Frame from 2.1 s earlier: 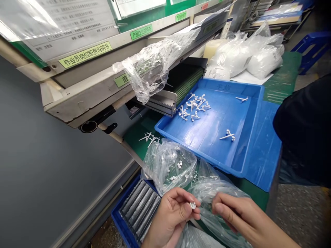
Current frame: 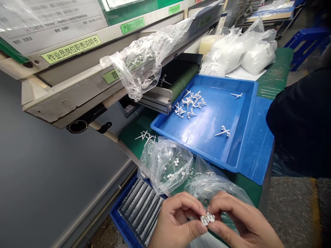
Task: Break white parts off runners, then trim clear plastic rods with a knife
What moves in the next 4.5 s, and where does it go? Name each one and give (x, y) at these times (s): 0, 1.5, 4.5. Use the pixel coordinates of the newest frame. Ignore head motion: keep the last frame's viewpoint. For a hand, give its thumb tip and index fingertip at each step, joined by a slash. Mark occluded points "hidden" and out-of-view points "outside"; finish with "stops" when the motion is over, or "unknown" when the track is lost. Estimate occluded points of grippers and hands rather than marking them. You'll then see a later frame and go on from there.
small white plastic part: (204, 220) (200, 216) (194, 229)
small white plastic part: (210, 217) (190, 176) (214, 214)
left hand: (209, 225)/(207, 217) (205, 222)/(205, 213) (203, 243)/(196, 224)
right hand: (207, 223)/(210, 221) (188, 172)/(187, 176) (208, 214)/(211, 210)

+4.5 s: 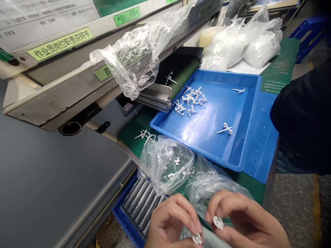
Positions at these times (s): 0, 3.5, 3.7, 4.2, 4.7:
small white plastic part: (197, 238) (197, 209) hidden hidden hidden
left hand: outside/(199, 234) (200, 212)/(203, 211) (179, 169)/(183, 167) (228, 235)/(220, 212) outside/(225, 211)
right hand: (211, 221)/(215, 217) (263, 221)/(257, 217) (260, 209)/(248, 197) (252, 195)/(236, 185) (276, 212)/(260, 200)

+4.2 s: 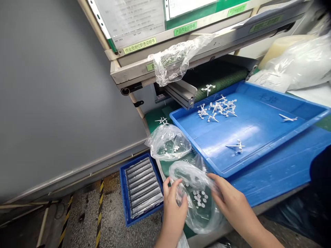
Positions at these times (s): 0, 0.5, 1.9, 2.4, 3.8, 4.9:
clear plastic bag of round white parts: (197, 195) (202, 197) (192, 184) stops
left hand: (182, 199)/(185, 185) (177, 200)/(184, 178) (177, 197)/(183, 173) (175, 198)/(182, 174) (174, 201)/(180, 176) (174, 202)/(179, 177)
right hand: (215, 189)/(208, 178) (217, 192)/(211, 181) (206, 182)/(195, 180) (205, 182)/(192, 178) (204, 185)/(195, 188) (201, 190)/(195, 194)

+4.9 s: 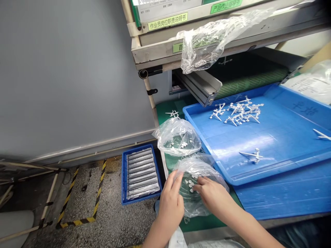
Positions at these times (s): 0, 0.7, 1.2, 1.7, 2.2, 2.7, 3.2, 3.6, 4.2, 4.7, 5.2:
clear plastic bag of round white parts: (197, 184) (198, 181) (198, 182) (187, 184) stops
clear plastic bag of small white parts: (178, 137) (178, 137) (178, 137) (179, 143) (179, 142) (181, 145) (181, 144) stops
left hand: (174, 195)/(184, 173) (172, 193)/(179, 171) (162, 166)/(165, 157) (170, 159)/(173, 162) (166, 159)/(167, 147) (168, 161)/(171, 149) stops
right hand: (204, 190)/(196, 193) (190, 182)/(179, 172) (202, 199)/(188, 195) (186, 156)/(186, 154) (180, 156)/(179, 151) (187, 152)/(189, 151) (192, 151)/(190, 151) (192, 152)/(187, 152) (185, 158)/(179, 161) (183, 154)/(175, 155) (182, 154)/(173, 151)

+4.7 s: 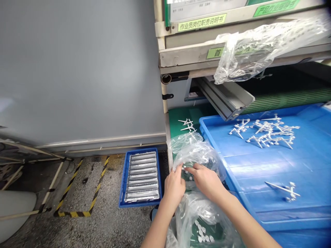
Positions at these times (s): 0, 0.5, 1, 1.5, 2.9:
clear plastic bag of small white parts: (195, 158) (195, 157) (193, 155) (195, 150) (194, 144)
left hand: (179, 179)/(182, 163) (179, 179)/(182, 163) (178, 170)/(176, 153) (180, 162)/(181, 143) (193, 172)/(194, 152)
right hand: (197, 173)/(187, 171) (195, 172)/(185, 166) (191, 169)/(189, 162) (207, 151)/(203, 142) (187, 155)/(187, 152)

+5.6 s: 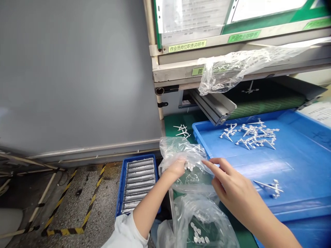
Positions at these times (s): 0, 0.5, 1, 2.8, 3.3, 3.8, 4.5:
right hand: (217, 174)/(203, 162) (217, 175)/(203, 163) (217, 174)/(202, 162) (214, 172)/(200, 162) (214, 172)/(200, 163) (214, 173)/(200, 163) (211, 168)/(199, 159)

